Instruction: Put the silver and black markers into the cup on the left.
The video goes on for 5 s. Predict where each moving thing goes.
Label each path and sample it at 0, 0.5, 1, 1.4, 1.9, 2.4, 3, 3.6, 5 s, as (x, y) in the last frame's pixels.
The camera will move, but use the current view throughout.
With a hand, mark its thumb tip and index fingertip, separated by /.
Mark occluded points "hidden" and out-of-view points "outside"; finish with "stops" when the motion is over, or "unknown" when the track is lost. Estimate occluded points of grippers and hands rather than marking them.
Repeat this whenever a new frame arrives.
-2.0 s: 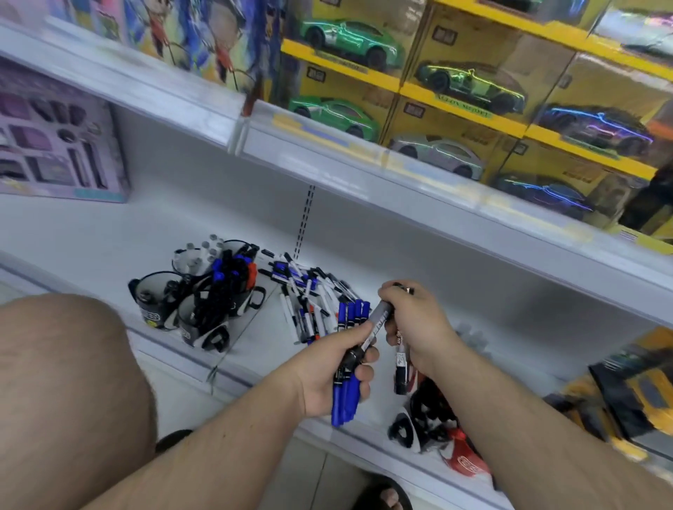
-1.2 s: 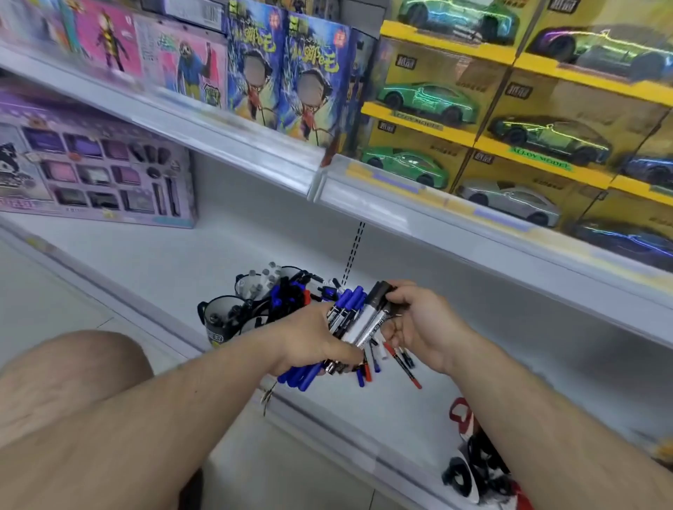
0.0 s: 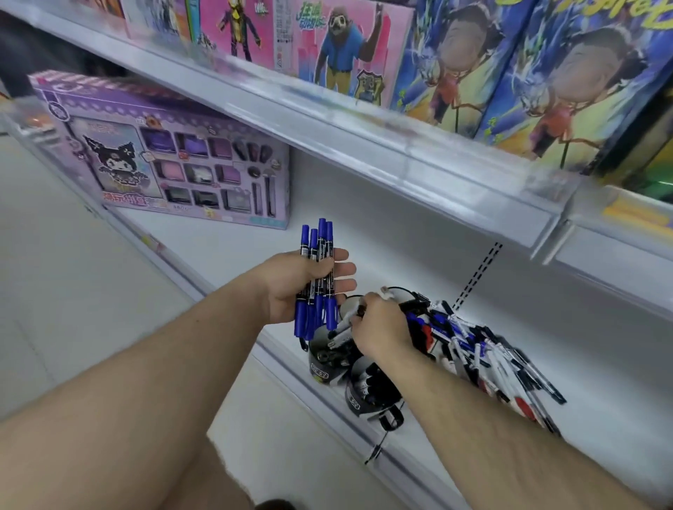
blue markers (first pair): (327, 276) (328, 280) (397, 288) (499, 339) outside outside outside hidden hidden
blue markers (second pair): (307, 282) (308, 286) (375, 296) (408, 313) (583, 433) (630, 472) (643, 455) (669, 422) outside
left hand: (331, 263)/(348, 260) (332, 270)/(348, 267) (400, 271)/(417, 264) (436, 284)/(454, 284) (646, 440)/(662, 445) outside outside (666, 358)/outside outside
right hand: (361, 314)/(362, 311) (341, 335)/(339, 332) (404, 315)/(405, 308) (537, 376)/(518, 358) outside outside outside outside/(671, 452) outside

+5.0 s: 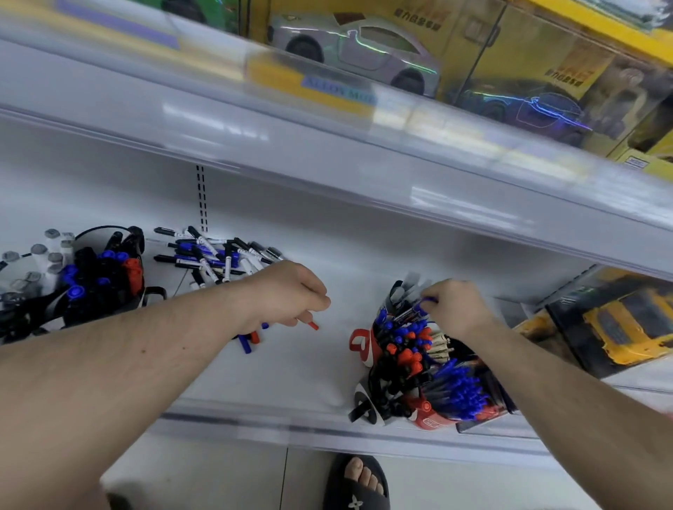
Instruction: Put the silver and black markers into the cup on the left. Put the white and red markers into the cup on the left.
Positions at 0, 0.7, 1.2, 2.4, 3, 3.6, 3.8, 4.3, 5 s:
clear pens: hidden hidden hidden hidden (264, 311) (260, 285) (275, 298) (223, 326) (214, 292)
white markers with black caps: hidden hidden hidden hidden (255, 302) (259, 257) (275, 271) (184, 302) (207, 299)
thick white marker: hidden hidden hidden hidden (250, 308) (248, 272) (264, 287) (210, 331) (210, 264)
single blue marker: hidden hidden (224, 326) (236, 348) (249, 364) (156, 328) (119, 292) (56, 229) (37, 303)
left hand: (330, 302)/(330, 295) (331, 314)/(332, 303) (235, 289)/(235, 276) (132, 261)/(141, 259) (177, 286)/(181, 286) (226, 328)/(229, 332) (200, 299)/(207, 299) (194, 208)/(204, 223) (237, 226)/(248, 261)
right hand: (427, 300)/(427, 306) (399, 317)/(400, 320) (312, 308)/(313, 297) (232, 325)/(247, 306) (254, 336)/(264, 329) (222, 274)/(224, 279) (241, 290)/(244, 291) (180, 364)/(167, 335) unknown

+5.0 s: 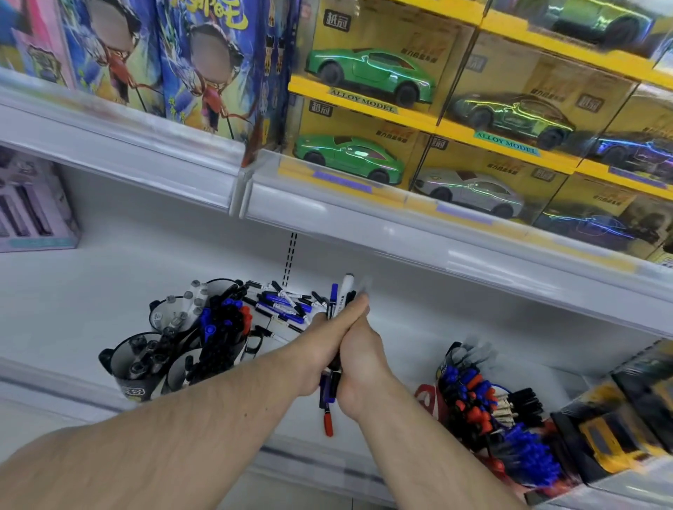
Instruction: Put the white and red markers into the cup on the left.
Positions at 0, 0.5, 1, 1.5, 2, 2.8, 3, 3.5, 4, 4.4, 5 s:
clear pens: (342, 336) (361, 305) (357, 315) (379, 348) (405, 383) (530, 353) (514, 347) (476, 351) hidden hidden hidden
white markers with black caps: (336, 342) (351, 310) (343, 315) (365, 349) (388, 362) (416, 356) (428, 353) (415, 347) (403, 353) (410, 353) (452, 352)
thick white marker: (340, 315) (341, 298) (336, 295) (369, 319) (385, 340) (411, 333) (422, 330) (408, 323) (399, 328) stops
single blue marker: (330, 331) (339, 323) (347, 314) (378, 357) (413, 375) (445, 365) (460, 359) (447, 345) (435, 342) (444, 345) (450, 369)
left hand: (368, 290)/(361, 314) (387, 318)/(375, 318) (379, 329)/(371, 317) (384, 379)/(378, 367) (408, 391)/(406, 394) (436, 357)/(426, 365) (448, 353)/(439, 359) (433, 346)/(425, 357) (422, 350)/(412, 358) (428, 352)/(428, 363) (436, 354)/(438, 362)

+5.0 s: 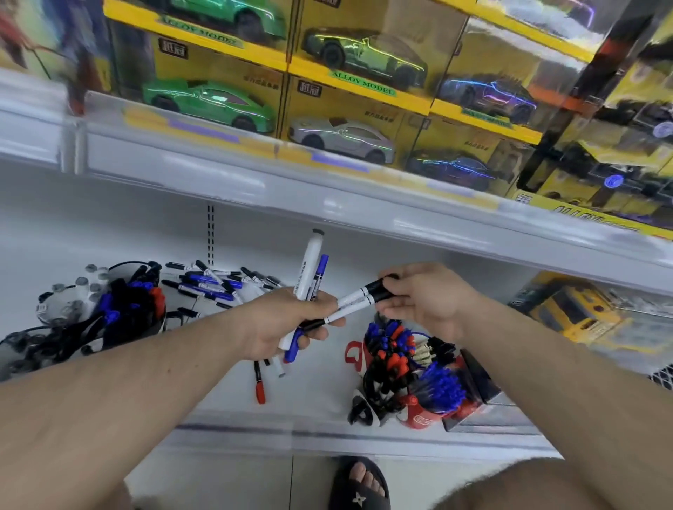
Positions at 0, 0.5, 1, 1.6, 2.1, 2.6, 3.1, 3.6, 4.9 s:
white markers with black caps: (352, 303) (314, 315) (227, 309) (81, 326) (87, 350) hidden hidden hidden hidden
thick white marker: (304, 286) (239, 298) (102, 275) outside outside (29, 261) (161, 311) (133, 265) hidden
single blue marker: (307, 308) (233, 325) (113, 300) (20, 280) (27, 280) (60, 276) (164, 334) outside (41, 256)
left hand: (337, 306)/(341, 313) (269, 333)/(265, 333) (127, 306)/(144, 298) (39, 289)/(52, 276) (39, 292)/(58, 270) (79, 287)/(100, 267) (174, 343)/(187, 338) outside/(4, 270) (47, 250)/(41, 236)
right hand: (383, 283)/(377, 281) (359, 294)/(353, 288) (268, 279)/(258, 272) (114, 291)/(112, 297) (81, 339)/(96, 339) (122, 301)/(100, 309) (189, 257)/(185, 271) (183, 243)/(178, 226) (100, 267)/(81, 293)

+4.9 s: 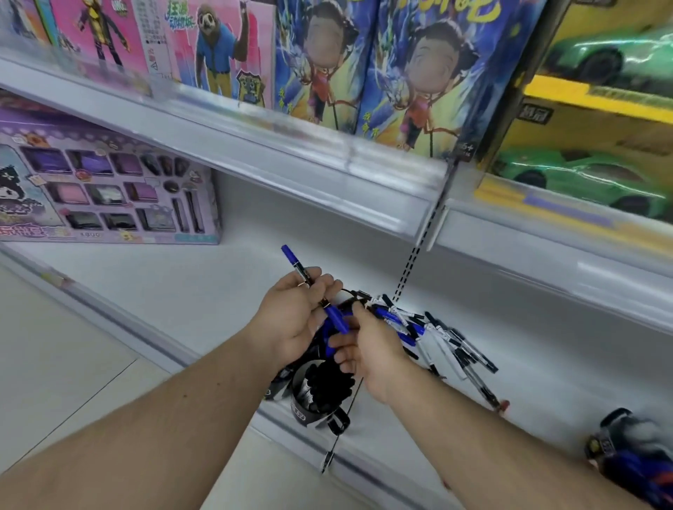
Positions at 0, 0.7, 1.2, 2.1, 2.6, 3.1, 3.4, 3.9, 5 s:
single blue marker: (316, 289) (562, 400) outside hidden hidden hidden hidden hidden hidden
red marker: (495, 428) (495, 428) (495, 428) (495, 428) (484, 412) (457, 401) (467, 418) (486, 453) (456, 359)
red marker: (445, 450) (445, 450) (445, 450) (445, 450) (445, 450) (445, 450) (454, 459) (470, 471) (568, 471)
thick white marker: (458, 425) (458, 425) (458, 425) (458, 425) (458, 425) (458, 425) (443, 415) (475, 405) (572, 418)
thin white marker with black cap: hidden hidden hidden (432, 405) (432, 405) (432, 405) (426, 393) (459, 401) (518, 378)
left hand: (323, 286)/(323, 274) (520, 408)/(525, 415) (606, 450)/(579, 416) (528, 412)/(521, 393) (460, 370)/(456, 355) (450, 372)/(444, 357) (453, 385)/(446, 367) (452, 392)/(447, 380) (481, 323)/(487, 353)
right hand: (350, 306)/(332, 327) (612, 388)/(618, 380) outside (607, 430)/(604, 442) (468, 390)/(490, 404) (409, 410)/(453, 394) (437, 412)/(444, 392) (468, 417)/(470, 421) (524, 402)/(516, 399)

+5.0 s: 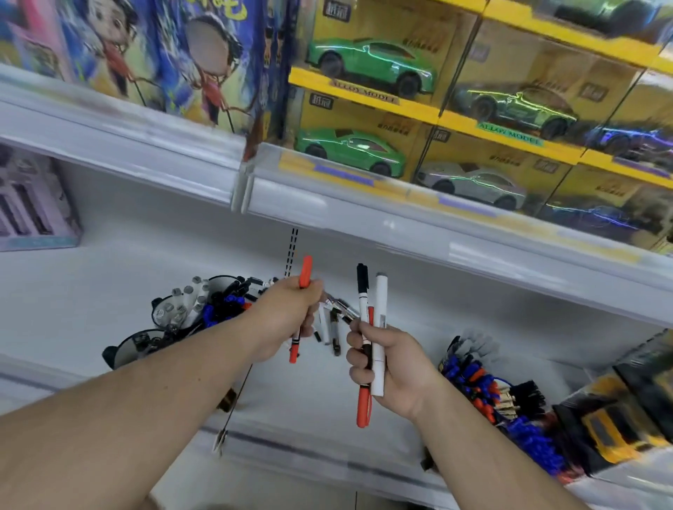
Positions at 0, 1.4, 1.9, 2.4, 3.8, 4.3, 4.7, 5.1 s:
red marker: (300, 309) (310, 328) (262, 314) (263, 311) (272, 327) (277, 330) (288, 316) (243, 286)
red marker: (366, 368) (324, 324) (269, 309) (266, 316) (277, 331) (285, 331) (300, 317) (262, 286)
thick white marker: (380, 334) (365, 337) (285, 333) (267, 332) (277, 343) (289, 344) (311, 309) (280, 281)
thin white marker with black cap: (364, 321) (320, 314) (266, 308) (258, 322) (269, 335) (282, 330) (297, 308) (259, 271)
silver and black markers (second bunch): (349, 319) (349, 319) (349, 319) (340, 320) (340, 360) (342, 347) (341, 323) (314, 284)
single silver and black marker: hidden hidden hidden (343, 312) (351, 389) (348, 388) (376, 383) (419, 411)
left hand: (321, 278)/(326, 301) (345, 291)/(344, 309) (297, 290)/(289, 303) (290, 291)/(289, 304) (305, 315)/(300, 324) (317, 311)/(308, 326) (336, 293)/(339, 301) (298, 253)/(288, 266)
right hand: (352, 332)/(348, 332) (356, 347)/(351, 329) (350, 349)/(340, 350) (331, 331)/(353, 310) (339, 371)/(333, 357) (332, 361)/(321, 327) (340, 357)/(319, 294) (369, 397)/(343, 362)

